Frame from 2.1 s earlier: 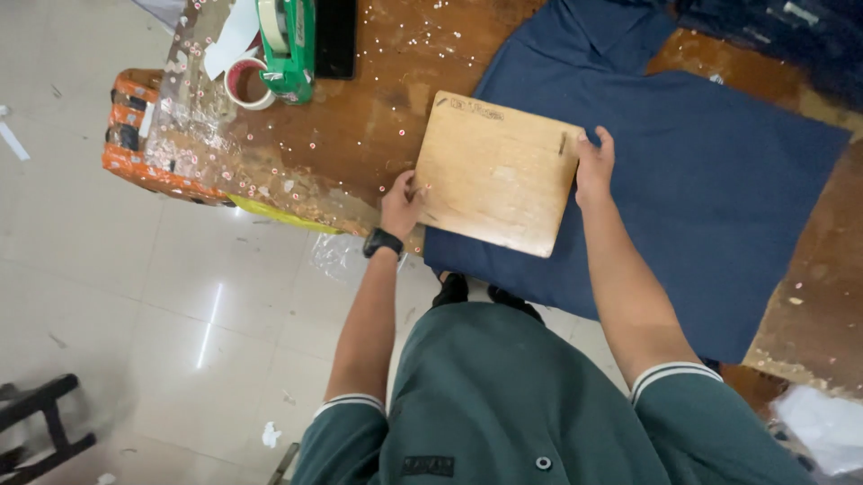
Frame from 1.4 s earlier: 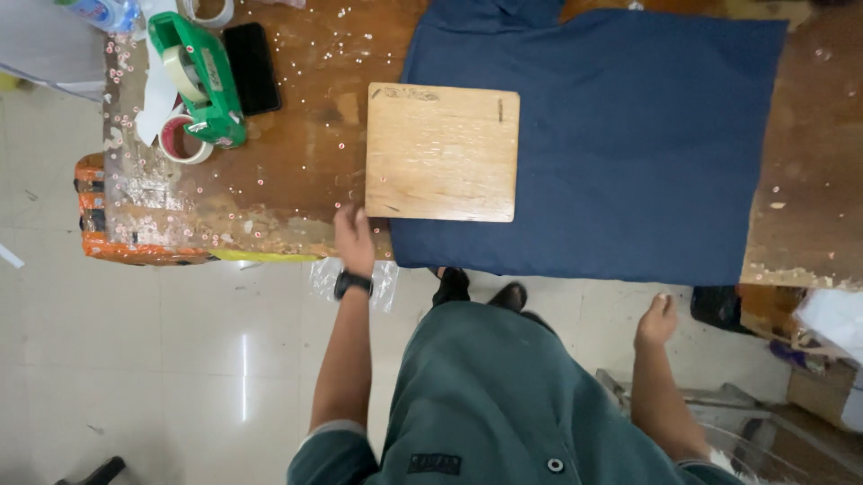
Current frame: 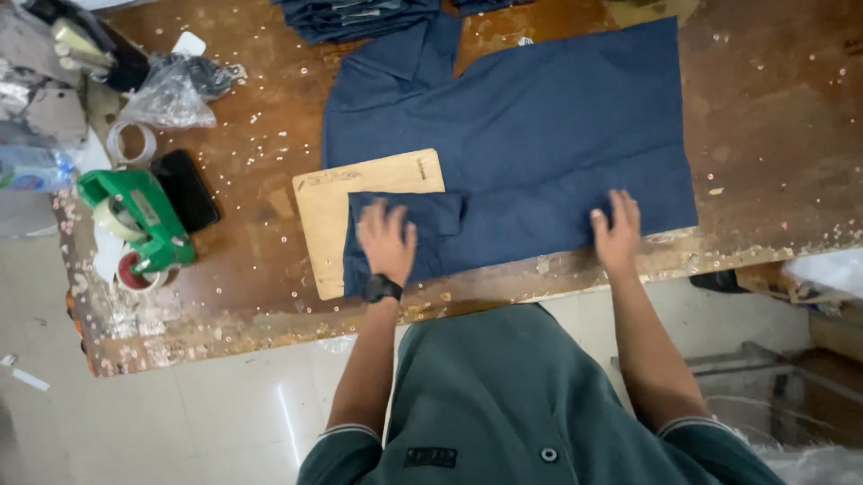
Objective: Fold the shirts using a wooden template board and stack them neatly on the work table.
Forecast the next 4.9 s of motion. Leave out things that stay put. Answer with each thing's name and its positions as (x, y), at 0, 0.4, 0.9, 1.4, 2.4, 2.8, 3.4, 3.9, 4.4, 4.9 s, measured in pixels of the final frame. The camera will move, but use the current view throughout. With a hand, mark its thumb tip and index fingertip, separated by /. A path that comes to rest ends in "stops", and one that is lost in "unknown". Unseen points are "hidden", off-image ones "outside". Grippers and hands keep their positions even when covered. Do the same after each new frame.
navy shirt with patterned stripe: (512, 155) (510, 139) (513, 128) (508, 192) (511, 205) (511, 205) (511, 205) (503, 201) (477, 216) (479, 223)
left hand: (409, 224)/(402, 208) (430, 196)/(427, 188) (359, 70)/(345, 77) (367, 230)/(349, 216) (473, 221)/(462, 193) (570, 259)/(568, 233) (678, 258)/(671, 224) (694, 230)/(696, 206) (549, 255)/(542, 254) (600, 266)/(565, 253)
right hand: (600, 209)/(616, 190) (664, 178)/(693, 177) (616, 45)/(612, 30) (670, 184)/(667, 171) (573, 207)/(581, 180) (583, 182)/(580, 156) (670, 154)/(660, 129) (668, 124)/(668, 112) (546, 175)/(533, 158) (614, 199)/(587, 199)

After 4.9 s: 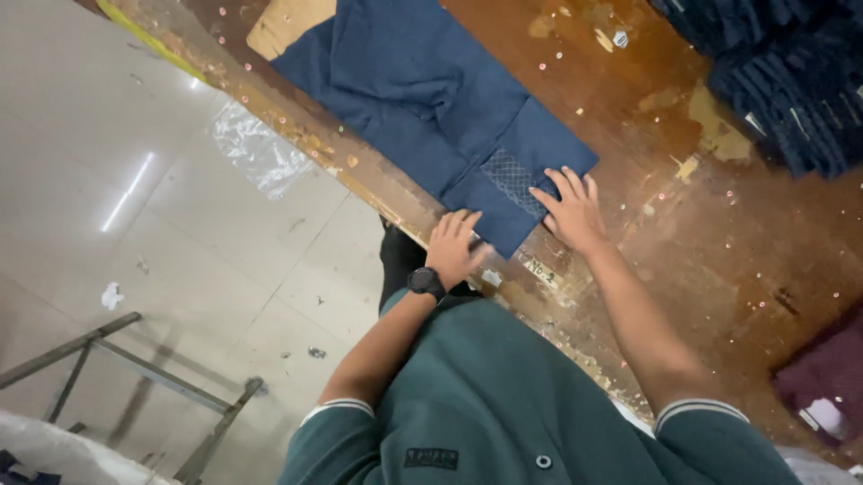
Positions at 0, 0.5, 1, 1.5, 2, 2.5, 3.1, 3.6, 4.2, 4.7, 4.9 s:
wooden template board: (286, 23) (286, 23) (286, 23) outside (393, 157) (407, 151) (495, 262) (574, 159) stops
navy shirt with patterned stripe: (438, 115) (405, 70) (371, 46) outside (376, 59) (383, 56) (383, 56) (383, 56) (414, 100) (457, 112) (454, 110)
left hand: (488, 250)/(475, 211) (379, 129)/(386, 132) (286, 71)/(285, 82) (201, 28)/(196, 18) (314, 168)/(312, 152) (322, 49)/(321, 19) (333, 16)/outside (301, 86)/(283, 64) (348, 112)/(335, 110) (395, 99)/(395, 74) (404, 73)/(401, 66)
right hand: (550, 215)/(533, 192) (394, 26)/(397, 18) outside outside (454, 125)/(452, 114) (411, 152)/(407, 154) (524, 320)/(529, 324) (484, 127)/(503, 121) (451, 147)/(457, 147) (485, 147)/(524, 140) (472, 144)/(516, 123)

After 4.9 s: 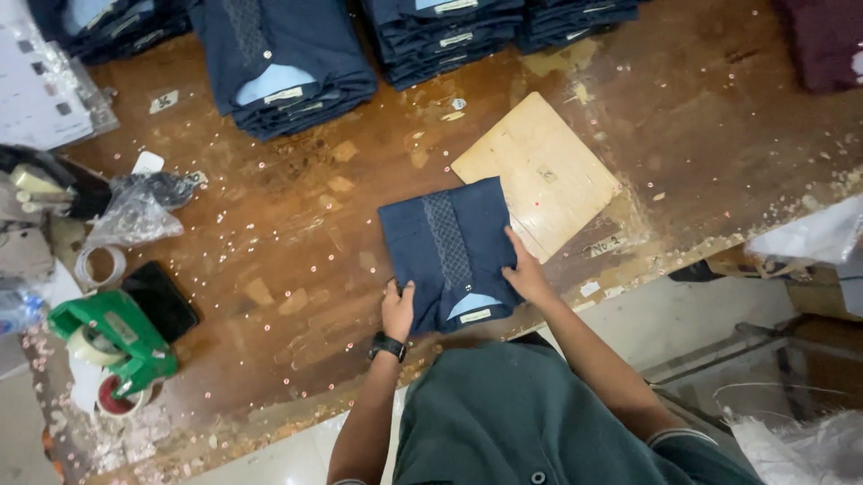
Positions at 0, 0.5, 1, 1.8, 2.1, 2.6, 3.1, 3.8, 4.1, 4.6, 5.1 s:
navy shirt with patterned stripe: (449, 252) (447, 213) outside outside outside outside hidden hidden hidden hidden hidden
left hand: (411, 280)/(400, 276) (416, 227)/(402, 204) outside (381, 31)/(362, 7) (434, 247)/(423, 229) (447, 345)/(440, 323) outside outside outside outside outside
right hand: (501, 267)/(502, 227) (503, 204)/(479, 183) outside (498, 19)/outside (486, 230)/(484, 205) (471, 325)/(464, 304) (473, 422)/(458, 416) outside outside outside outside

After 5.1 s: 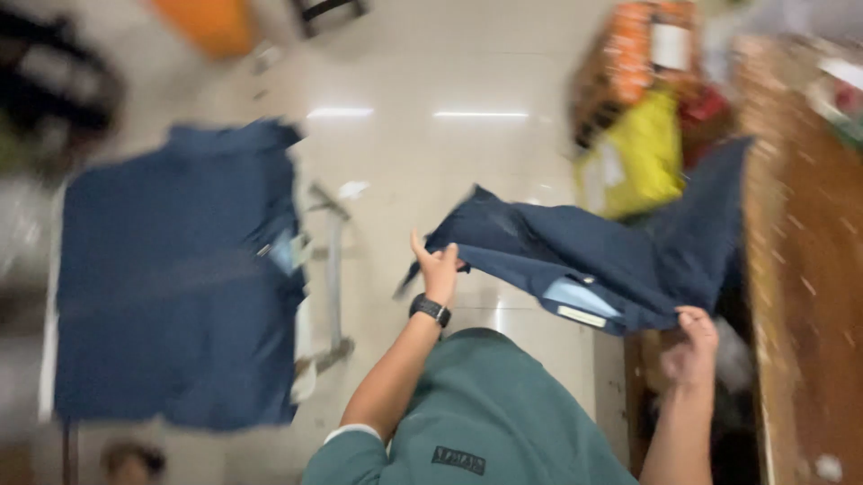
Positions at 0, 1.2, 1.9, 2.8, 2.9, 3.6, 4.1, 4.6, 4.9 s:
wooden template board: outside outside outside hidden hidden outside (861, 423) (845, 297) (844, 295)
navy shirt with patterned stripe: (593, 256) outside outside outside outside outside stops
left hand: (454, 248)/(424, 234) outside outside outside outside outside outside (857, 232)/(862, 221) (860, 234)/outside
right hand: (681, 316)/(680, 305) outside outside outside outside outside outside outside outside

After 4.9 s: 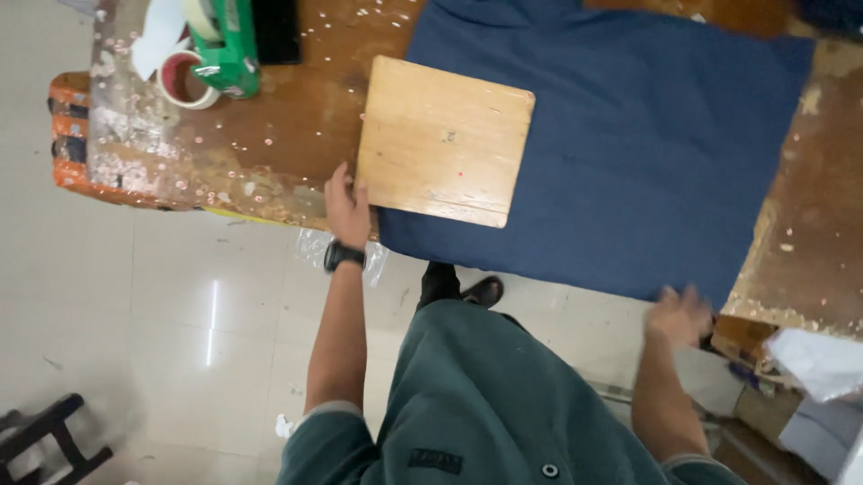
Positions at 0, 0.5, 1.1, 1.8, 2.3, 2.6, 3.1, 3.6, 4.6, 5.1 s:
navy shirt with patterned stripe: (593, 148) (590, 176) (607, 156) (597, 140) (597, 140) (596, 142) (590, 176) (586, 174) (586, 174) (562, 185)
left hand: (362, 185)/(345, 168) (432, 295)/(429, 280) (430, 170)/(426, 157) (528, 162)/(534, 141) outside (492, 4)/(470, 17) (463, 134)/(445, 128) (547, 164)/(548, 141) (726, 251)/(748, 224) (736, 276)/(759, 245)
right hand: (669, 290)/(678, 288) (645, 301)/(619, 281) (789, 273)/(780, 273) (708, 239)/(733, 237) (777, 55)/(793, 20) (777, 74)/(783, 64) (747, 234)/(754, 215) (690, 264)/(708, 250) (775, 194)/(782, 170) (756, 177)/(764, 165)

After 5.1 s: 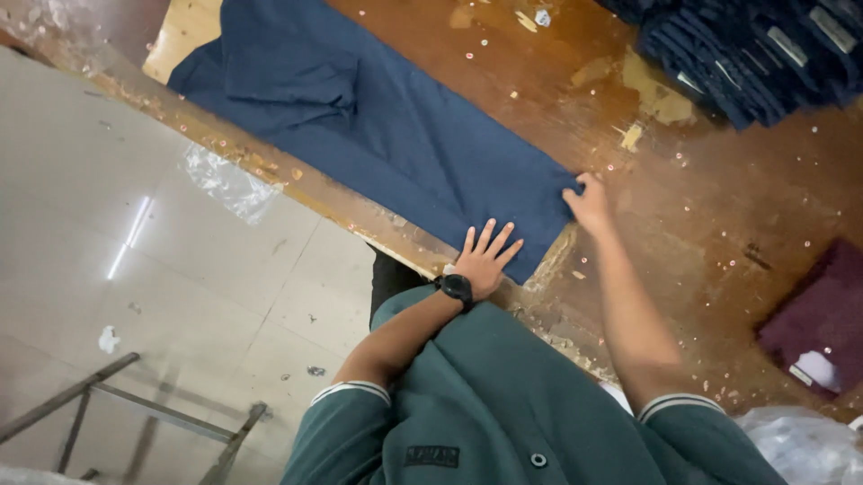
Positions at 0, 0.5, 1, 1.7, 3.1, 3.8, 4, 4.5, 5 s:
wooden template board: (178, 34) (178, 34) (178, 34) (178, 34) outside (297, 135) (297, 135) (297, 135) (303, 129)
navy shirt with patterned stripe: (384, 135) (345, 109) (332, 107) (339, 116) outside (252, 56) (253, 47) (262, 49) (262, 49)
left hand: (499, 269)/(521, 241) (393, 183)/(394, 189) (385, 215)/(367, 211) (415, 244)/(403, 196) (89, 60)/(75, 54) (226, 137)/(222, 140) (225, 134)/(229, 132) (200, 124)/(194, 119) (219, 17)/outside
right hand: (565, 189)/(576, 179) (429, 117)/(427, 86) (468, 193)/(445, 175) (463, 186)/(450, 177) outside (335, 64)/(347, 53) (337, 50)/(343, 43) (361, 62)/(369, 62) (315, 141)/(314, 149)

